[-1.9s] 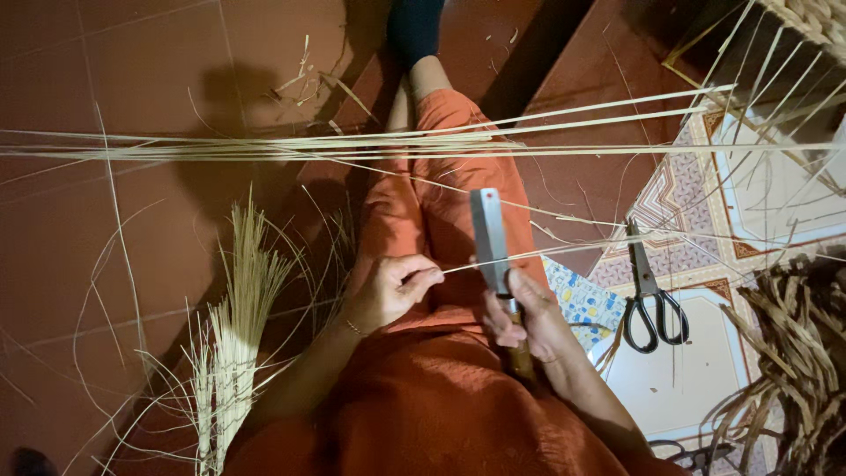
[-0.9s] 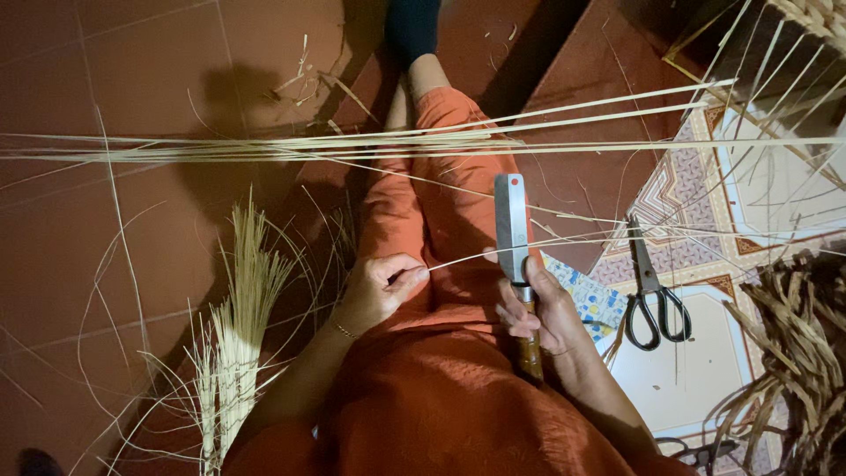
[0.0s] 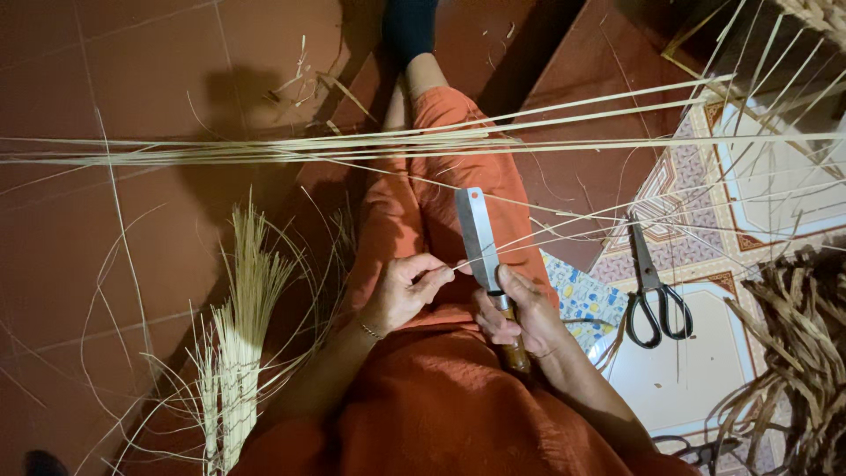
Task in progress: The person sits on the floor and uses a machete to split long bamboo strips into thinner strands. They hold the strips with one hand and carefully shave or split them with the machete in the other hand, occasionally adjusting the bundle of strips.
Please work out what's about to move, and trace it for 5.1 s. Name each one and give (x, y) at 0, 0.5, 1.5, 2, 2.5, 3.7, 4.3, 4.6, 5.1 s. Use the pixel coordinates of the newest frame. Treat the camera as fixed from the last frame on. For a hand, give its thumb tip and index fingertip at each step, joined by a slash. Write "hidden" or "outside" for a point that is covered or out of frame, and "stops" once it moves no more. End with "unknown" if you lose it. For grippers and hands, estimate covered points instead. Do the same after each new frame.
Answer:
machete with wooden handle: (493, 284) (494, 306) (434, 283) (572, 291) (565, 292) stops
thin bamboo strip: (463, 264) (522, 247) (536, 130) (448, 217) (420, 242) (450, 275) (406, 303) (393, 281) (344, 285)
left hand: (451, 272)/(452, 277) (512, 261)/(517, 232) (503, 135)/(505, 145) (383, 214)/(386, 206) (338, 257)/(340, 248) (238, 309)/(238, 297) (366, 305)/(366, 282) (316, 308)/(318, 298) (209, 357)/(213, 351)
right hand: (505, 266)/(463, 270) (481, 264)/(471, 283) (439, 289)/(421, 278) (566, 306)/(584, 279) (561, 301)/(590, 281) (628, 243)/(621, 232) (444, 280)/(440, 279) (489, 240)/(479, 238) (537, 208)/(530, 197)

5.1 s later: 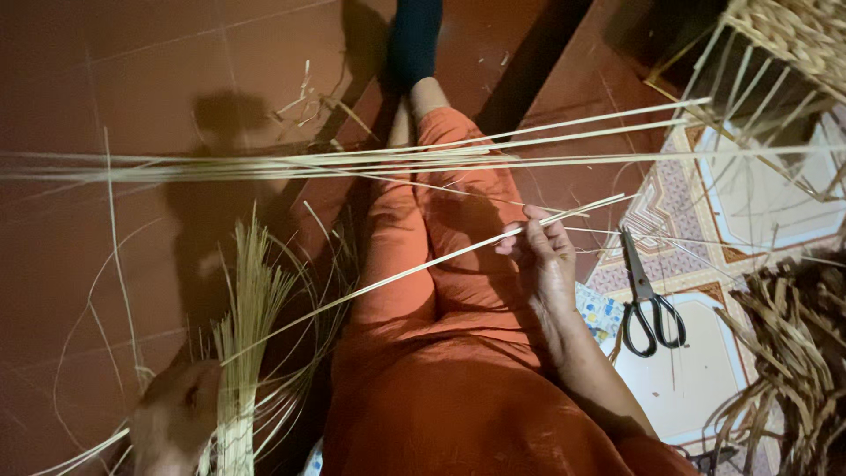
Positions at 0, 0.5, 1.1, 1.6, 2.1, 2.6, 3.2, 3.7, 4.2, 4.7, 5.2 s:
thin bamboo strip: (350, 296) (331, 336) (259, 358) (286, 354) (289, 360) (250, 373) (250, 373) (250, 373) hidden hidden hidden
long bamboo strip: (390, 180) (390, 180) (390, 180) (390, 180) (390, 180) (435, 165) (444, 156) (387, 98) (365, 143) (415, 182) (416, 253)
left hand: (211, 371)/(215, 366) (204, 406)/(193, 393) (296, 299)/(299, 295) (343, 286)/(341, 283) (362, 303)/(357, 300) (351, 263)/(345, 253) (393, 162)/(410, 156) (453, 124)/(470, 123) (343, 126)/(339, 113) (140, 129)/(127, 115) (341, 214)/(346, 207)
right hand: (534, 224)/(527, 213) (394, 265)/(386, 262) (359, 256)/(352, 240) (403, 228)/(396, 227) (550, 190)/(542, 193) (599, 167)/(582, 161) (692, 192)/(692, 182) unknown

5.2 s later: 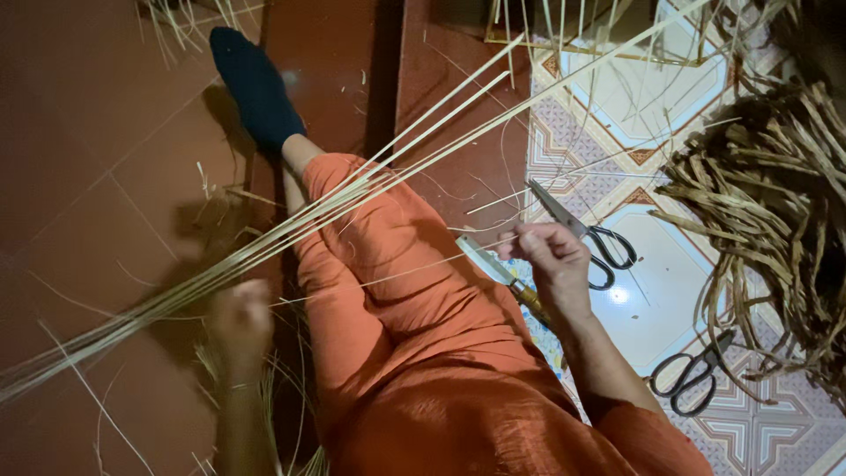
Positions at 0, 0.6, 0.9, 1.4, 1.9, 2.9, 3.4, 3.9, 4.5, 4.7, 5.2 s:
large black-handled scissors: (579, 231) (579, 231) (579, 231) (579, 231) (576, 234) (547, 269) (500, 272) (500, 276) (488, 282) (488, 281) (567, 235)
long bamboo strip: (357, 284) (353, 284) (355, 287) (353, 290) (351, 289) (345, 291) (343, 290) (345, 293) (346, 302) (347, 302) (316, 274)
left hand: (256, 288)/(258, 279) (466, 262)/(468, 257) (478, 269)/(477, 263) (450, 259)/(450, 256) (461, 257)/(457, 256) (450, 236)/(447, 235) (461, 239)/(462, 236) (463, 244)/(464, 243) (463, 252)/(458, 257) (464, 250)/(461, 254) (450, 245)/(452, 239)
right hand: (528, 237)/(520, 234) (507, 262)/(499, 254) (505, 273)/(499, 267) (560, 279)/(563, 268) (572, 244)/(594, 226) (567, 279)/(537, 260) (516, 298)/(489, 263) (500, 290)/(494, 274) (484, 294)/(484, 270) (485, 294)/(487, 272) (561, 252)/(581, 228)

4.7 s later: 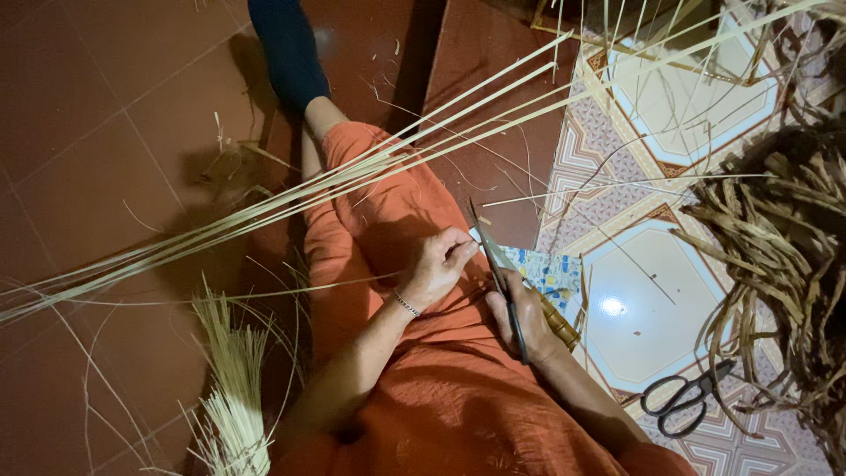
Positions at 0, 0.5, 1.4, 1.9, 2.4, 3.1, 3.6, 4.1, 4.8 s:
machete with wooden handle: (527, 287) (527, 287) (514, 275) (562, 263) (504, 257) (504, 275) (501, 274) (502, 279) (492, 282)
large black-handled scissors: (501, 284) (587, 247) (616, 249) stops
long bamboo strip: (350, 282) (320, 251) (334, 260) (327, 254) (331, 260) (339, 260) stops
left hand: (477, 247)/(474, 250) (466, 240)/(468, 235) (452, 238)/(451, 235) (456, 228)/(457, 226) (455, 224)/(455, 220) (471, 240)/(468, 235) (472, 240)/(470, 237) (474, 241)/(471, 241) (474, 245)/(474, 245)
right hand: (493, 294)/(497, 272) (574, 262)/(597, 240) (518, 287)/(529, 259) (560, 267)/(553, 257) (515, 242)/(516, 204) (531, 253)/(493, 255) (527, 253)/(484, 246) (528, 261)/(489, 263) (526, 265)/(498, 273)

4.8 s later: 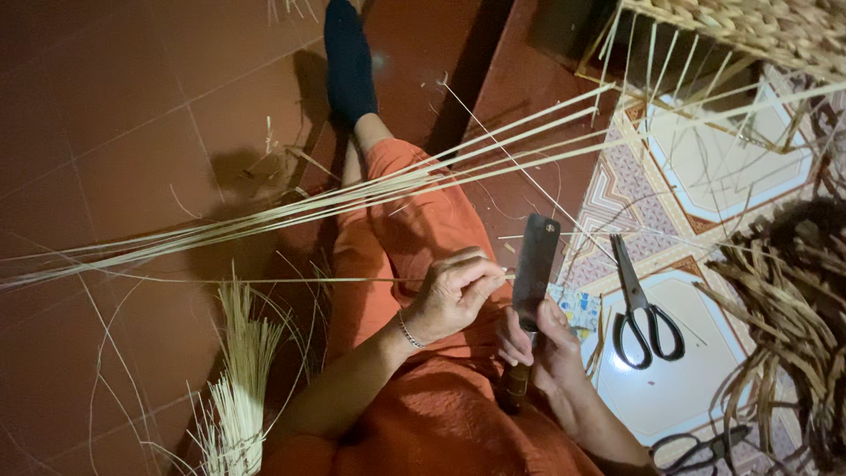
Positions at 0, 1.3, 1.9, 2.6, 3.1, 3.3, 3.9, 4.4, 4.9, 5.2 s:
machete with wooden handle: (527, 312) (570, 303) (555, 315) (536, 323) (555, 324) (538, 334) (520, 335) (543, 329) (515, 334) (529, 329)
long bamboo strip: (370, 279) (377, 264) (393, 284) (397, 298) (397, 299) (396, 307) (399, 310) (460, 306) (476, 316) (476, 307)
right hand: (549, 303)/(520, 307) (602, 284)/(549, 273) (583, 298)/(535, 299) (559, 313)/(518, 311) (580, 314)/(523, 293) (564, 318)/(512, 306) (542, 328)/(503, 322) (567, 316)/(515, 302) (534, 326)/(495, 317) (548, 319)/(511, 318)

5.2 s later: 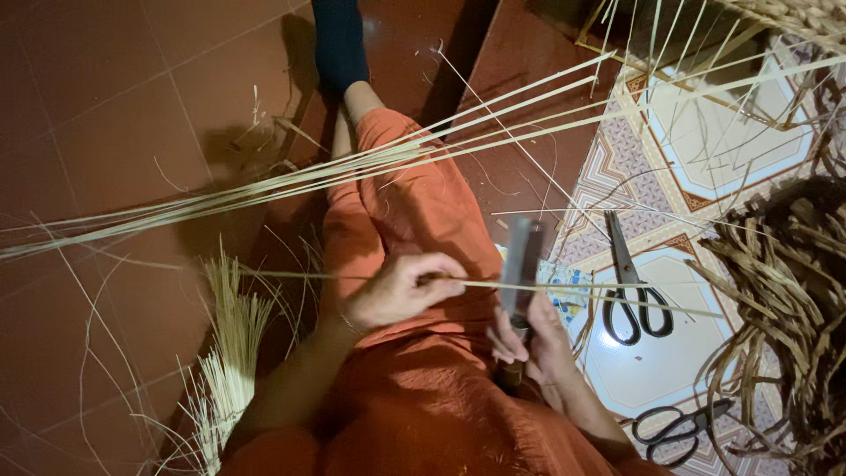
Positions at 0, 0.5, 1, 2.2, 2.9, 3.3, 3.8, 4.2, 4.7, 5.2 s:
machete with wooden handle: (516, 304) (503, 315) (495, 306) (503, 271) (573, 257) (559, 282) (572, 261) (588, 262) (567, 284) (585, 257)
long bamboo strip: (463, 282) (459, 294) (470, 288) (468, 244) (437, 183) (473, 158) (508, 221) (525, 229) (501, 237) (568, 220)
left hand: (459, 289)/(460, 286) (451, 296)/(448, 296) (468, 290)/(463, 287) (471, 240)/(471, 241) (429, 194)/(439, 186) (465, 172)/(467, 156) (502, 228)/(502, 223) (533, 236)/(534, 222) (613, 261)/(606, 246) (571, 210)/(569, 217)
right hand: (535, 294)/(498, 294) (526, 301)/(474, 288) (513, 293)/(478, 289) (518, 243)/(488, 256) (598, 237)/(556, 219) (591, 265)/(535, 243) (602, 238)/(552, 227) (614, 238)/(574, 233) (584, 252)/(559, 262) (612, 230)/(570, 238)

